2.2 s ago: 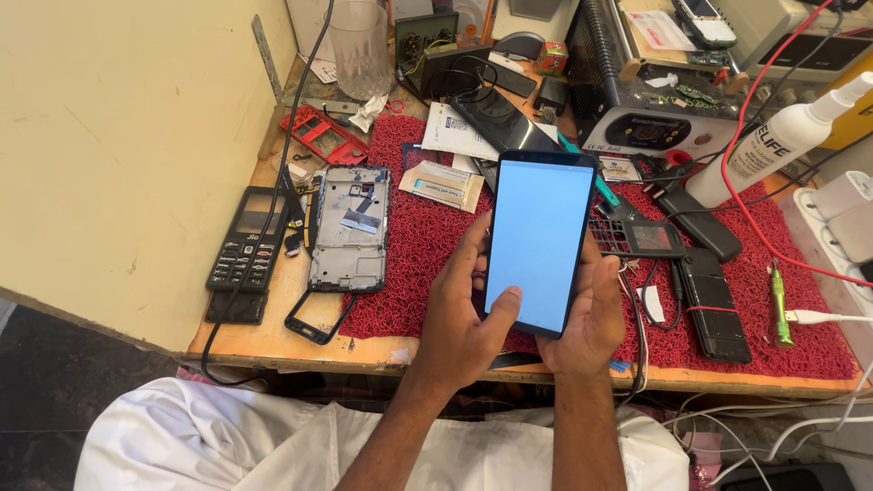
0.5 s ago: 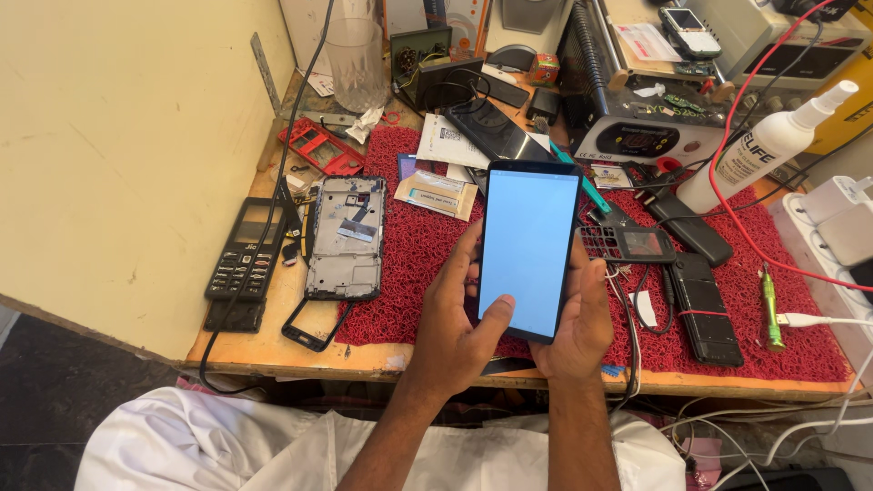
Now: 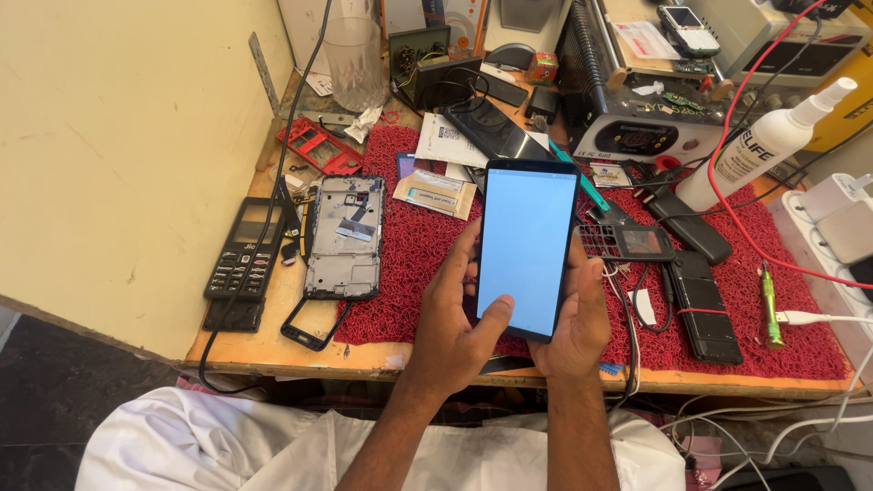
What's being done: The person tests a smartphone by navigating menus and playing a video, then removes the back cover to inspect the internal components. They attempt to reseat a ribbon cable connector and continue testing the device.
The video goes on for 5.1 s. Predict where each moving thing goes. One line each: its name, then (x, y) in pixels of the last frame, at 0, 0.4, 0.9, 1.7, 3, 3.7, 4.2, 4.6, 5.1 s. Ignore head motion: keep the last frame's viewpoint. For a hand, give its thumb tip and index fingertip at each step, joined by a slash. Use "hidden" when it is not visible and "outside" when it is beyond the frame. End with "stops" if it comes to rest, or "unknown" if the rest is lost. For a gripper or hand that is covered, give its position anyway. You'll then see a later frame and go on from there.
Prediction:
black smartphone with exposed internals on its back: (525, 250) (525, 250) (544, 243) (538, 241) (529, 240) (532, 240) (536, 244) (540, 246) (550, 244)
left hand: (506, 303)/(474, 223) (507, 303)/(477, 221) (526, 302)/(467, 210) (554, 322)/(480, 212) (545, 319)/(475, 212) (550, 318)/(478, 214) (484, 298)/(513, 275) (484, 300)/(512, 237) (481, 302)/(516, 274)
right hand: (604, 263)/(541, 216) (607, 262)/(542, 216) (594, 253)/(552, 229) (577, 252)/(548, 226) (564, 253)/(535, 226) (573, 253)/(539, 224) (581, 249)/(538, 222) (590, 248)/(548, 222) (611, 246)/(567, 223)

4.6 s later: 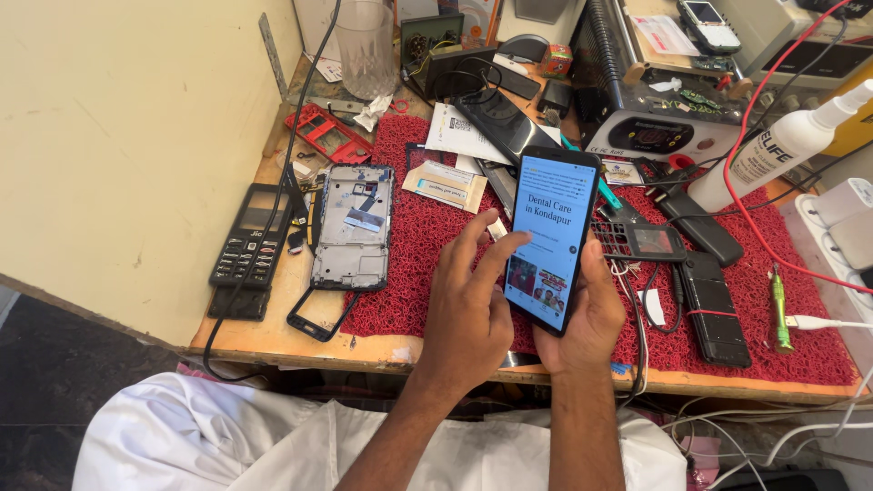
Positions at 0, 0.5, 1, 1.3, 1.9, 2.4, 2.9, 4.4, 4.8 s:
left hand: (491, 293)/(522, 231) (488, 296)/(524, 268) (491, 297)/(519, 217) (485, 297)/(527, 262) (485, 293)/(528, 263) (475, 297)/(515, 267) (479, 299)/(519, 245) (481, 296)/(518, 248) (476, 294)/(505, 244)
right hand: (600, 244)/(558, 216) (622, 242)/(577, 218) (618, 241)/(574, 215) (620, 243)/(574, 215) (623, 241)/(577, 212) (617, 239)/(569, 216) (614, 237)/(571, 215) (620, 238)/(575, 216) (614, 241)/(562, 218)

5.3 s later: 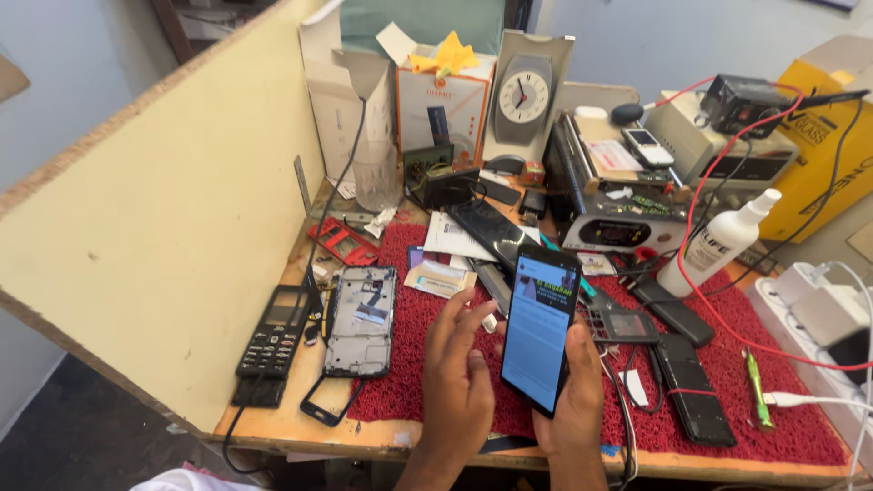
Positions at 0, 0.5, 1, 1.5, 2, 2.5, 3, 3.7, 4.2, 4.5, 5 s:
black smartphone with exposed internals on its back: (539, 330) (549, 328) (549, 329) (552, 329) (547, 331) (560, 328) (591, 323) (592, 325) (596, 324) (589, 319) (504, 390)
left hand: (475, 352)/(491, 302) (495, 318)/(526, 266) (486, 327)/(507, 271) (534, 336)/(496, 272) (555, 364)/(495, 273) (531, 357)/(488, 285) (544, 392)/(501, 312) (577, 407)/(582, 372) (556, 393)/(542, 341) (512, 381)/(475, 329) (488, 426)/(441, 326)
right hand: (581, 328)/(542, 301) (594, 326)/(550, 304) (600, 323)/(556, 304) (602, 328)/(554, 304) (590, 332)/(548, 306) (606, 328)/(557, 303) (637, 332)/(595, 291) (640, 347)/(595, 297) (644, 344)/(601, 292) (636, 331)/(588, 287) (513, 432)/(514, 354)

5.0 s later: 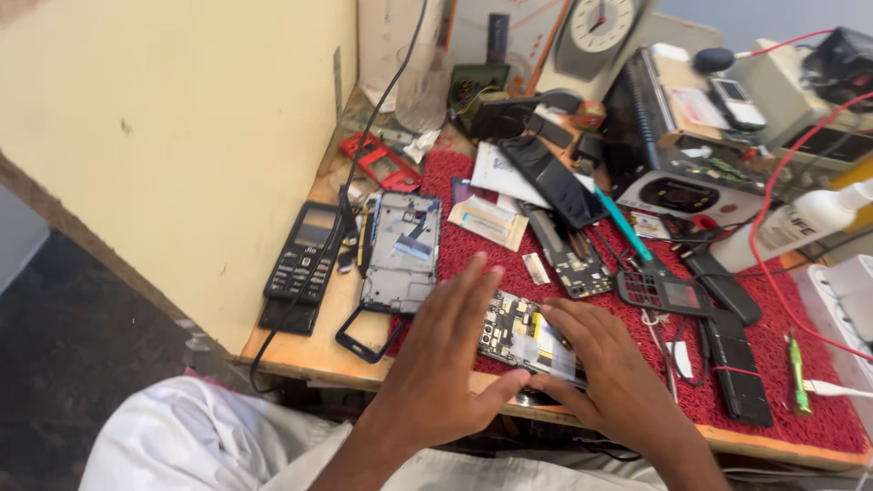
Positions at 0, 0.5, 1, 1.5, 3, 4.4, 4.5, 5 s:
black smartphone with exposed internals on its back: (539, 341) (548, 353) (550, 353) (549, 354) (546, 352) (500, 326) (493, 325) (488, 332)
left hand: (521, 375)/(488, 268) (524, 385)/(510, 279) (523, 386)/(508, 283) (522, 387)/(509, 284) (516, 386)/(502, 283) (491, 376)/(468, 229) (483, 375)/(457, 234) (481, 378)/(451, 237)
right hand: (536, 381)/(549, 306) (538, 398)/(547, 321) (538, 403)/(544, 319) (539, 406)/(544, 320) (531, 412)/(536, 320) (499, 394)/(499, 297) (492, 393)/(493, 298) (487, 408)/(490, 303)

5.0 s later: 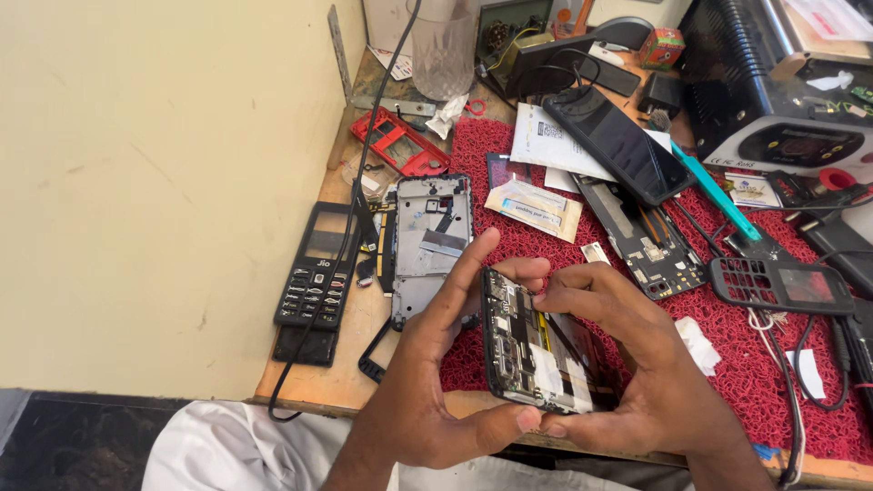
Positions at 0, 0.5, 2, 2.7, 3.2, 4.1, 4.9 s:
black smartphone with exposed internals on its back: (543, 344) (539, 351) (546, 346) (540, 347) (532, 340) (538, 360) (585, 419)
left hand: (538, 416)/(488, 227) (536, 420)/(487, 230) (537, 417)/(510, 236) (533, 417)/(503, 237) (522, 410)/(496, 240) (520, 424)/(481, 263) outside/(493, 369)
right hand: (546, 429)/(542, 302) (545, 442)/(537, 305) (550, 433)/(547, 303) (544, 434)/(541, 301) (541, 420)/(531, 297) (611, 392)/(622, 286) (614, 488)/(634, 406)

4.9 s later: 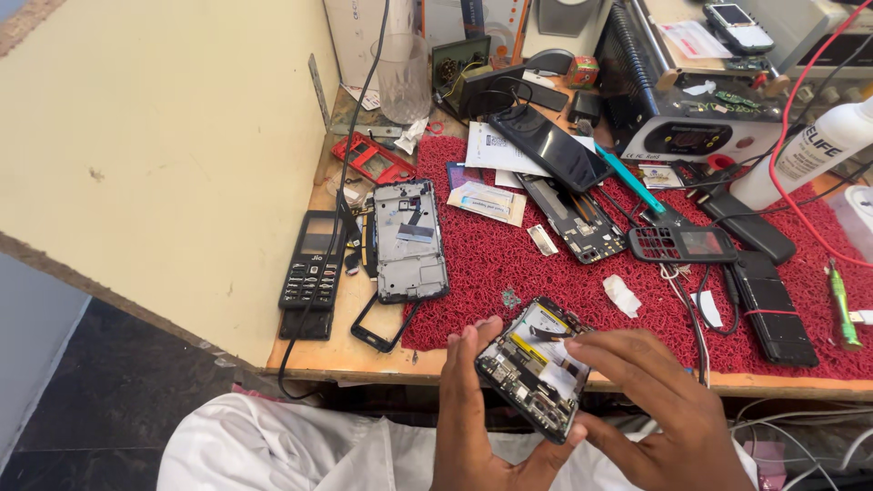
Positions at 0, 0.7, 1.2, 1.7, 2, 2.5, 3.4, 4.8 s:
black smartphone with exposed internals on its back: (540, 367) (593, 356) (602, 353) (633, 355) (639, 359) (638, 361) (641, 360) (544, 234)
left hand: (579, 434)/(462, 334) (581, 441)/(543, 368) (608, 458)/(573, 384) (622, 404)/(616, 357) (626, 411)/(629, 374) (625, 407)/(632, 381) (627, 420)/(630, 378) (504, 223)/(519, 210)
right hand: (570, 423)/(576, 350) (635, 457)/(645, 404) (617, 418)/(669, 362) (660, 419)/(741, 350) (664, 423)/(739, 353) (664, 423)/(740, 356) (659, 419)/(746, 349) (575, 255)/(584, 206)

